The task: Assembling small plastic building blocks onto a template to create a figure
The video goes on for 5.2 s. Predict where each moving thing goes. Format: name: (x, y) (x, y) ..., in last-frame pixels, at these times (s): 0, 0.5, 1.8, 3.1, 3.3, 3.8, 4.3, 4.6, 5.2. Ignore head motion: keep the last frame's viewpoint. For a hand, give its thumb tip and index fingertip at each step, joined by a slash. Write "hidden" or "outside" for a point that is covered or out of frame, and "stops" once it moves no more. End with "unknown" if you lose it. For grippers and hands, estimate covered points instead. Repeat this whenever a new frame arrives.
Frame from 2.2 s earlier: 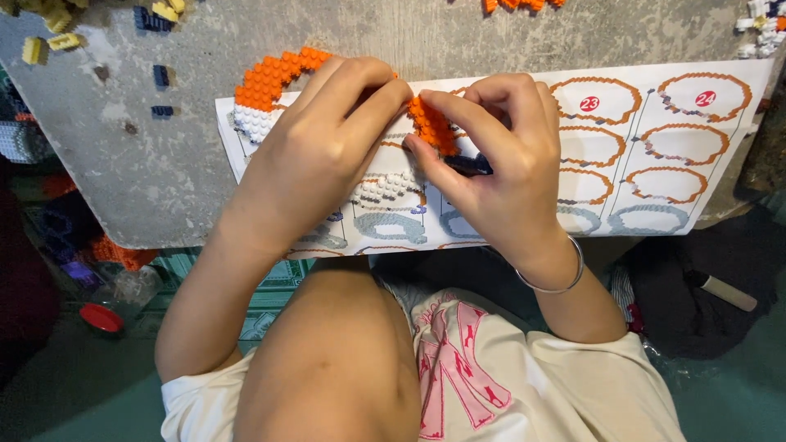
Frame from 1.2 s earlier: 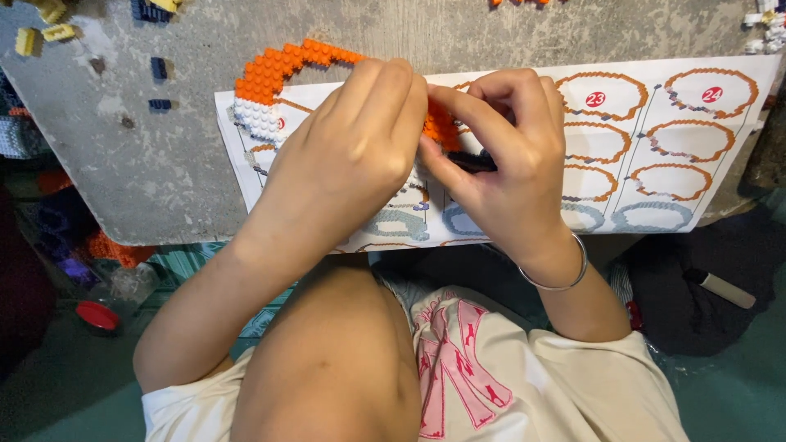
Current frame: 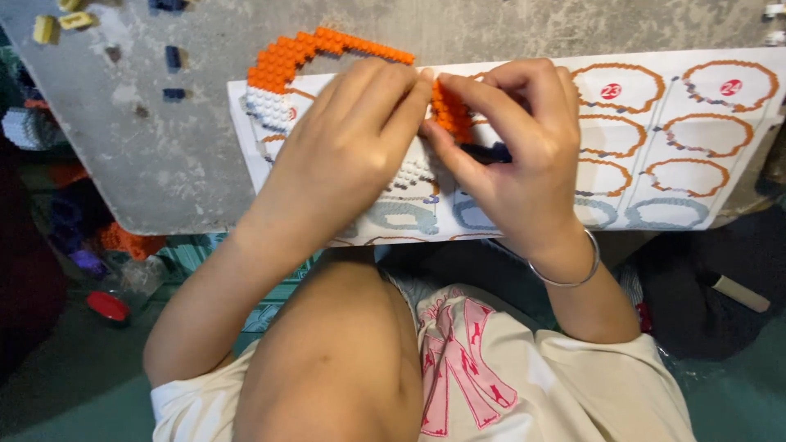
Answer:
left hand: (412, 101)/(424, 72) (231, 201)/(238, 184) (303, 199)/(323, 186) (294, 203)/(314, 192) (287, 205)/(303, 188) (253, 194)/(274, 187) (288, 208)/(307, 185) (303, 221)/(313, 183) (310, 229)/(320, 188)
right hand: (428, 112)/(447, 75) (428, 108)/(453, 69) (530, 98)/(486, 50) (493, 89)/(478, 61) (460, 94)/(465, 60) (427, 94)/(460, 46) (456, 92)/(468, 49) stops

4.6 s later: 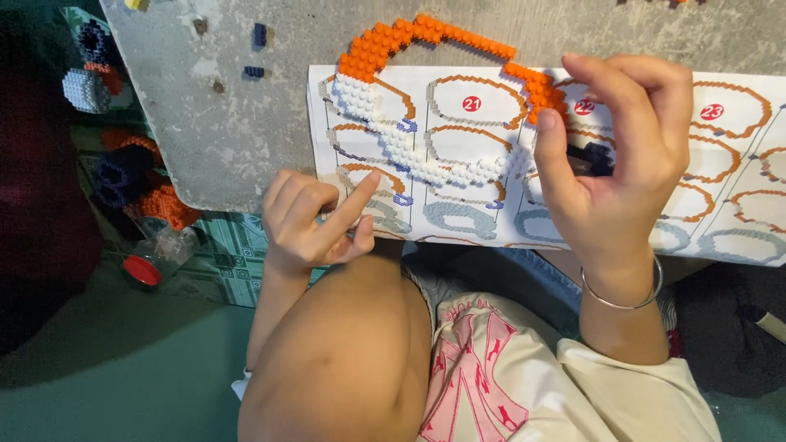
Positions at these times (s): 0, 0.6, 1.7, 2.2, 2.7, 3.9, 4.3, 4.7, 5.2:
left hand: (365, 215)/(378, 177) (370, 223)/(383, 183) (374, 224)/(388, 183) (377, 227)/(394, 187) (404, 155)/(408, 99) (419, 90)/(466, 37) (422, 91)/(470, 34) (423, 90)/(491, 43) (418, 97)/(463, 36)

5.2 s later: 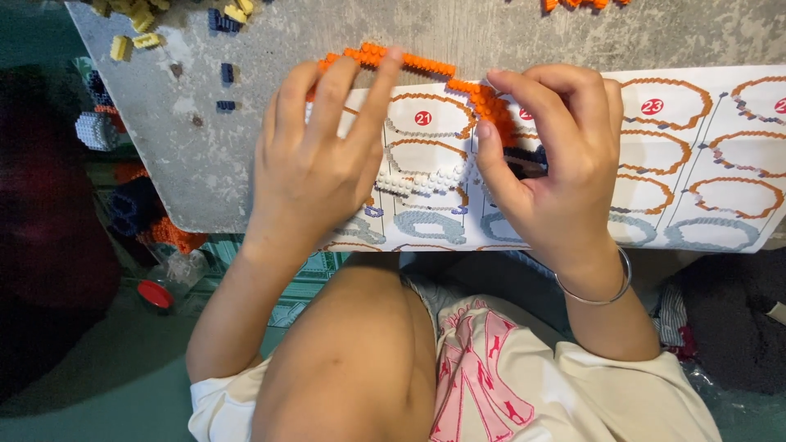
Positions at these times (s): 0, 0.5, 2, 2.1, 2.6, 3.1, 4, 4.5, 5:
orange, white and navy building-block ring: (407, 122) (407, 122) (407, 122) (407, 122) (407, 122) (407, 122) (407, 122) (415, 121) (455, 123)
left hand: (365, 114)/(393, 56) (357, 109)/(359, 48) (358, 115)/(399, 60) (359, 116)/(399, 58) (373, 114)/(431, 66) (369, 178)/(311, 44) (295, 133)/(306, 59) (295, 139)/(300, 69) (340, 143)/(337, 82)
right hand: (488, 117)/(494, 75) (487, 115)/(495, 77) (486, 116)/(495, 75) (487, 115)/(495, 77) (488, 115)/(494, 77) (462, 123)/(496, 76) (499, 109)/(505, 73) (516, 107)/(519, 75) (589, 115)/(584, 91)

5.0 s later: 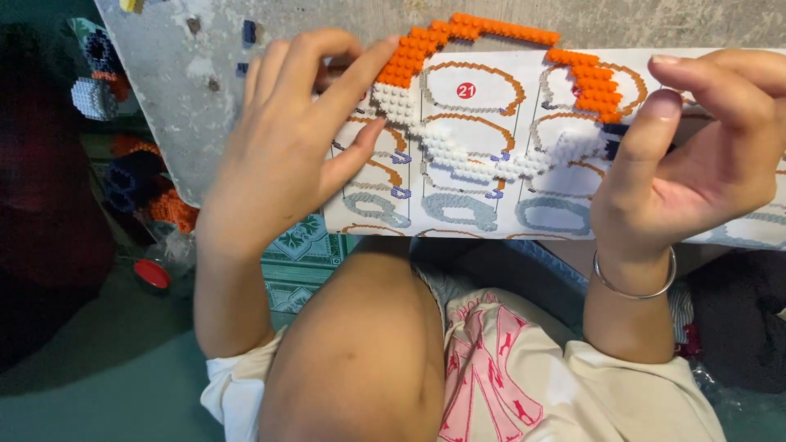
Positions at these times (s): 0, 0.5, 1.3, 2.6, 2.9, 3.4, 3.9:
orange, white and navy building-block ring: (500, 101) (500, 96) (500, 96) (500, 96) (496, 101) (479, 115) (481, 118)
left hand: (373, 117)/(381, 45) (367, 195)/(372, 168) (363, 209)/(382, 171) (365, 216)/(385, 176) (356, 241)/(367, 194) (467, 48)/(462, 35) (457, 67)/(445, 50)
right hand: (671, 92)/(665, 66) (625, 138)/(592, 120) (571, 151)/(545, 132) (594, 92)/(626, 44) (569, 76)/(582, 61) (552, 83)/(571, 55) (563, 99)/(613, 40)

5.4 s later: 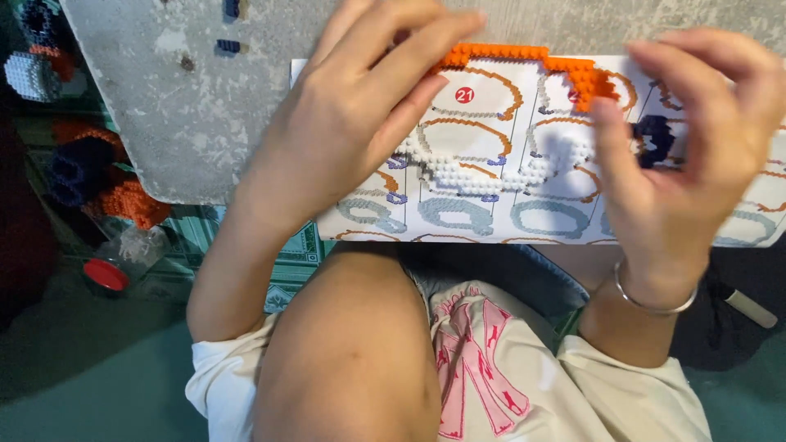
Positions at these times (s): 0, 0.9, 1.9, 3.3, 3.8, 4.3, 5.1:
orange, white and navy building-block ring: (501, 118) (491, 117) (476, 112) (478, 106) stops
left hand: (441, 67)/(471, 20) (267, 117)/(277, 87) (269, 112)/(282, 86) (272, 112)/(293, 88) stops
right hand: (610, 88)/(642, 56) (630, 163)/(659, 114) (623, 187)/(688, 135) (583, 185)/(626, 153) (587, 185)/(666, 115) (539, 197)/(601, 75) (569, 190)/(604, 109)

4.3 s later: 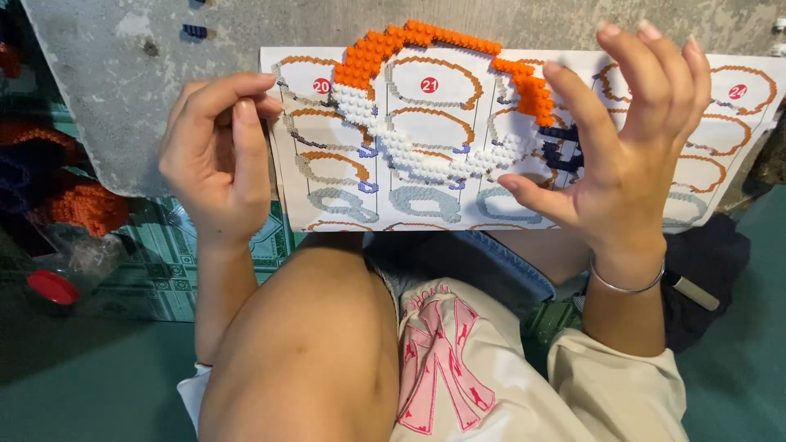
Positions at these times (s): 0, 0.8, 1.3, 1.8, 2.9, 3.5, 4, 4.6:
left hand: (240, 102)/(263, 83) (241, 102)/(264, 83) (244, 104)/(266, 83) (345, 225)/(342, 180) (354, 232)/(353, 174) (355, 232)/(354, 175) (354, 231)/(357, 179) (353, 230)/(357, 181)
right hand: (499, 181)/(547, 69) (525, 175)/(552, 102) (533, 172)/(551, 117) (573, 172)/(570, 117) (587, 135)/(573, 102) (588, 145)/(577, 106) stops

